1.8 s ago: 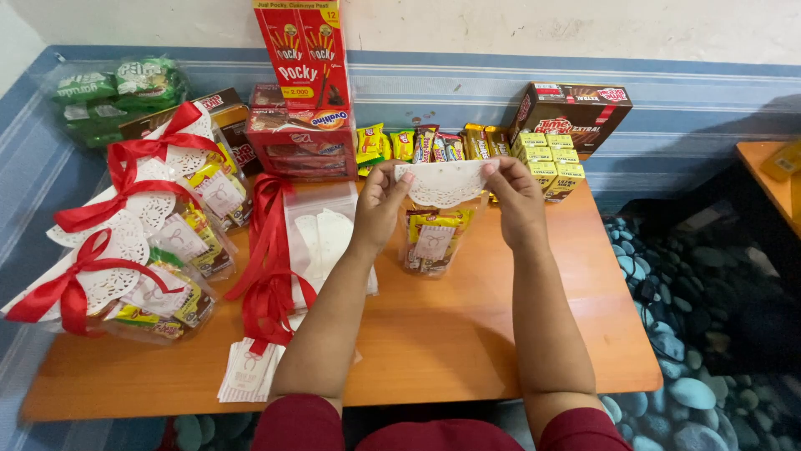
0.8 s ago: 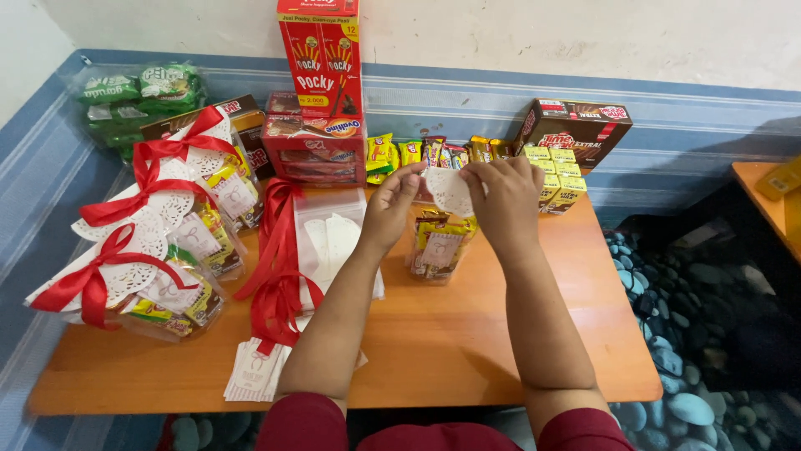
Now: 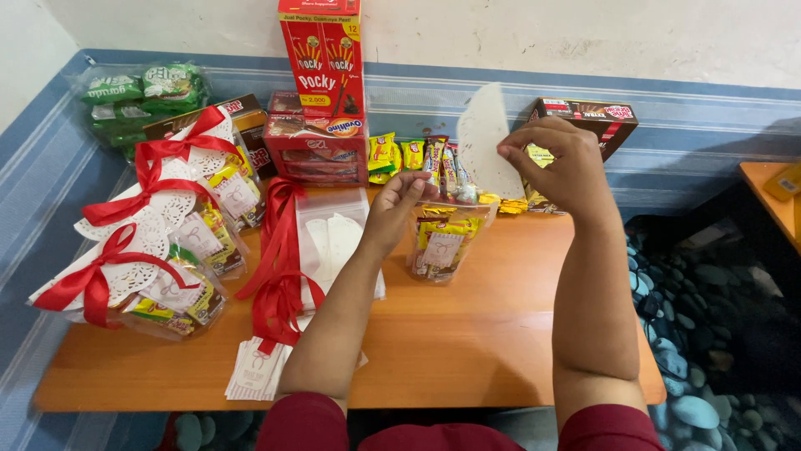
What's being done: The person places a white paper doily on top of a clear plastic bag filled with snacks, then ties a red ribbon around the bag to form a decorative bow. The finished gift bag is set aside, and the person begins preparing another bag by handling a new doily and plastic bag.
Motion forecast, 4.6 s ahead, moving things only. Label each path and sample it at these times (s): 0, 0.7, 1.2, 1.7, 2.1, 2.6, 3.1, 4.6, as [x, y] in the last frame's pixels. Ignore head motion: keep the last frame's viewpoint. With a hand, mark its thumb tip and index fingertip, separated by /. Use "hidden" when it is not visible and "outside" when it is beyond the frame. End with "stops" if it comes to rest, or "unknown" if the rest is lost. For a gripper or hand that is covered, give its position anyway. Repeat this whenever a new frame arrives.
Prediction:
folded white paper doily: [486, 140] [455, 167] [451, 185] [448, 195] [450, 194] [450, 195] [451, 194] [446, 197]
left hand: [419, 185]/[428, 176] [431, 194]/[425, 172] [429, 189]/[423, 186] [428, 194]/[423, 186] [421, 184]/[414, 161] [423, 187]/[419, 168] [422, 185]/[421, 175] [420, 187]/[418, 185]
right hand: [504, 148]/[504, 145] [483, 152]/[473, 160] [468, 177]/[465, 167] [473, 192]/[475, 160] [479, 194]/[486, 172] [480, 189]/[492, 165] [487, 180]/[495, 161] [464, 182]/[476, 161]

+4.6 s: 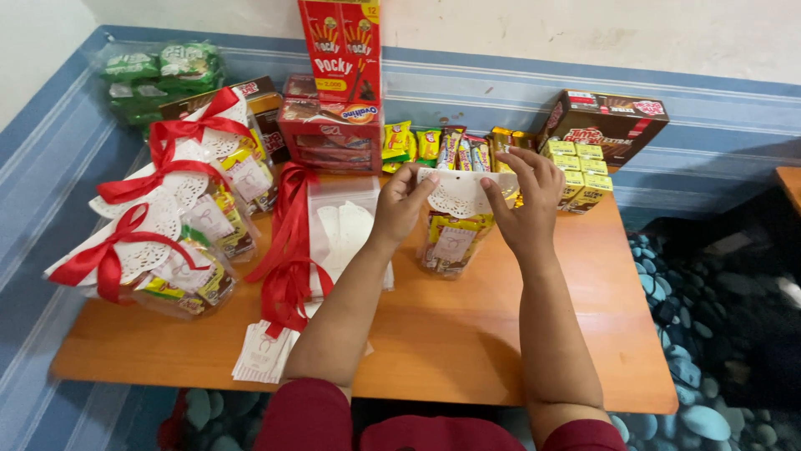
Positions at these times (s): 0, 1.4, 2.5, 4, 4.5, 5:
red satin ribbon: [287, 294] [287, 294] [341, 241] [423, 300] [420, 288] [425, 280]
left hand: [435, 180]/[434, 178] outside [312, 228]/[323, 214] [456, 228]/[451, 221] [452, 223]/[451, 212] [453, 230]/[452, 220]
right hand: [482, 177]/[496, 155] [317, 267]/[320, 258] [382, 259]/[383, 257] [460, 219]/[464, 210] [462, 222]/[474, 201] [458, 226]/[492, 227]

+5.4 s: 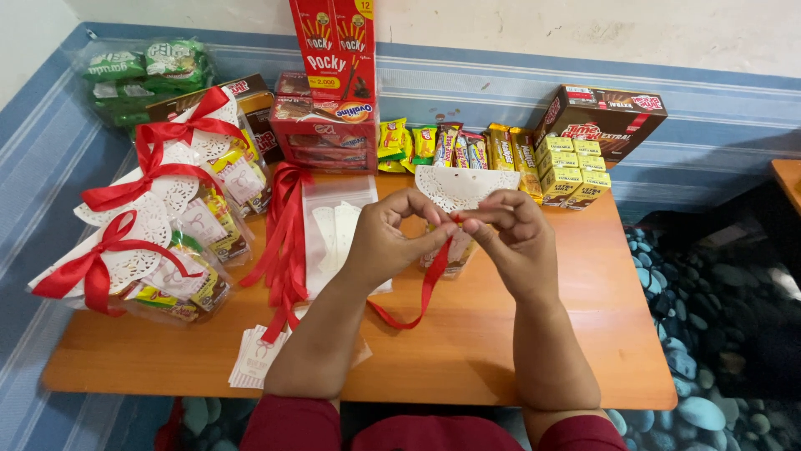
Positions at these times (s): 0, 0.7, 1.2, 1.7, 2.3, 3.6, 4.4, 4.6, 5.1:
red satin ribbon: [431, 278] [460, 244] [473, 262] [459, 284] [460, 285] [458, 285] [449, 283] [447, 283] [428, 277]
left hand: [450, 232]/[436, 222] [443, 206]/[433, 204] [445, 185]/[445, 175] [445, 183]/[443, 173] [441, 181]/[445, 174] [449, 182]/[447, 176] [449, 183]/[444, 180] [444, 186]/[441, 185] [446, 222]/[442, 219]
right hand: [463, 223]/[482, 203] [562, 194]/[557, 195] [503, 152]/[505, 144] [456, 175]/[453, 173] [455, 172]/[450, 172] [450, 171]/[454, 158] [477, 202]/[483, 176] [472, 197]/[480, 179] [475, 191]/[486, 174]

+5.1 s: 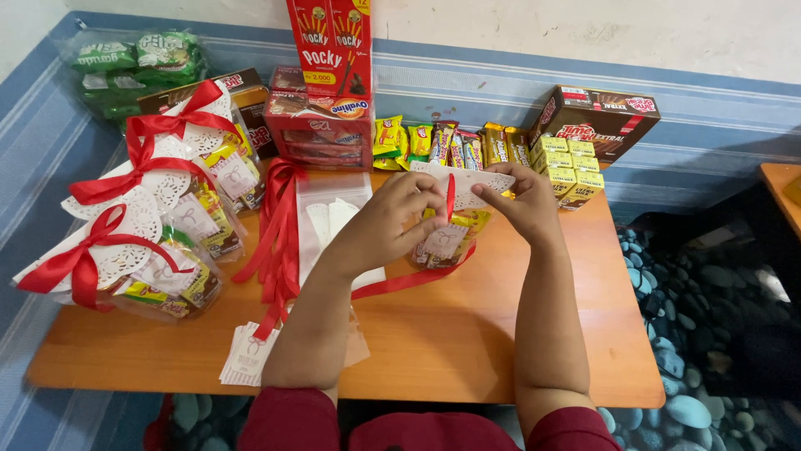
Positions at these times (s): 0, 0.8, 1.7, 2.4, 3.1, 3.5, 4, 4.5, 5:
red satin ribbon: [425, 276] [435, 234] [453, 223] [455, 221] [458, 214] [467, 212] [467, 206] stops
left hand: [444, 221]/[440, 217] [422, 317]/[412, 315] [432, 233]/[433, 218] [439, 197]/[436, 192] [475, 217]/[475, 191] [469, 214]/[472, 200] stops
right hand: [473, 190]/[483, 173] [475, 191]/[488, 173] [520, 169]/[512, 175] [501, 210]/[508, 200] [504, 194]/[515, 183] [480, 204]/[491, 191] [476, 200]/[478, 203] stops

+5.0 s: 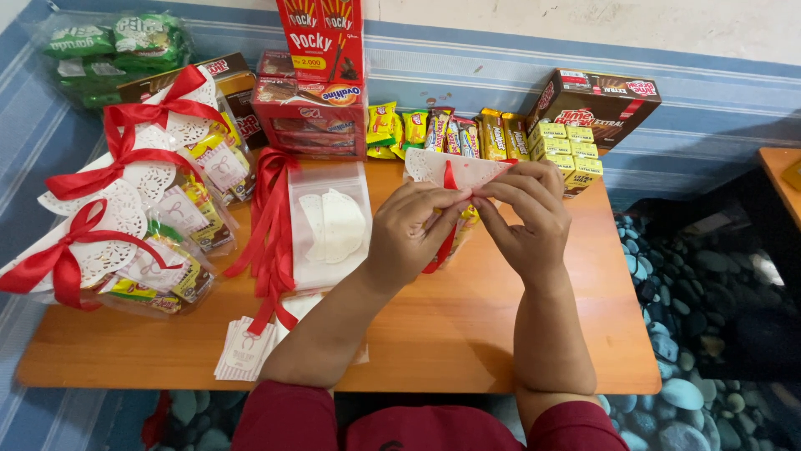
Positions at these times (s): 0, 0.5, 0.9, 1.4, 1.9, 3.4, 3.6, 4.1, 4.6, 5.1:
folded white paper doily: [459, 169] [459, 169] [459, 169] [459, 169] [459, 169] [468, 181] [469, 181] [471, 183] stops
red satin ribbon: [463, 194] [464, 198] [463, 198] [461, 196] [455, 205] [448, 169] [449, 169] [456, 173] [459, 166] [461, 157]
left hand: [463, 203]/[467, 194] [466, 206]/[461, 197] [467, 206]/[462, 196] [458, 200]/[454, 198] [472, 209]/[479, 192] [456, 188]/[462, 168] [457, 187]/[464, 167] [458, 178]/[462, 172] [461, 166]/[459, 168] [459, 166]/[455, 165]
right hand: [473, 190]/[479, 188] [473, 188]/[471, 196] [471, 192]/[476, 195] [466, 188]/[465, 195] [483, 182]/[484, 188] [472, 169]/[470, 168] [468, 168]/[466, 169] [468, 168]/[466, 168] [466, 169]/[465, 165] [480, 153]/[467, 154]

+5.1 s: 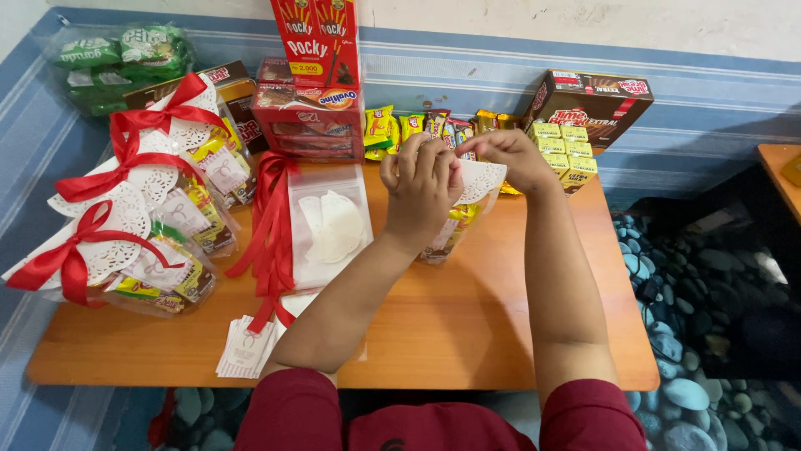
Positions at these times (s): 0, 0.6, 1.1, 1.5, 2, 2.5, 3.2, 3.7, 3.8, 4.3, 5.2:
folded white paper doily: [471, 179] [458, 170] stops
red satin ribbon: [457, 157] [463, 184] [452, 211] [448, 219] [445, 221] [443, 213] [432, 232] [444, 226] [444, 222] [443, 213] [443, 209]
left hand: [453, 164]/[450, 163] [460, 201]/[452, 195] [448, 294]/[436, 288] [437, 323]/[428, 316] [429, 324]/[427, 305] [431, 241]/[414, 219] [421, 265]/[416, 260] [426, 273]/[415, 256] [436, 251]/[418, 233] [443, 198]/[443, 194] [447, 205]/[448, 191]
right hand: [475, 152]/[462, 153] [477, 170]/[487, 167] [478, 167]/[487, 167] [480, 165]/[489, 165] [479, 167]/[492, 143] [457, 209]/[466, 209] [456, 206]/[465, 205] [461, 198]/[467, 194] [459, 197]/[464, 194] [459, 193]/[464, 189] [452, 217]/[455, 203]

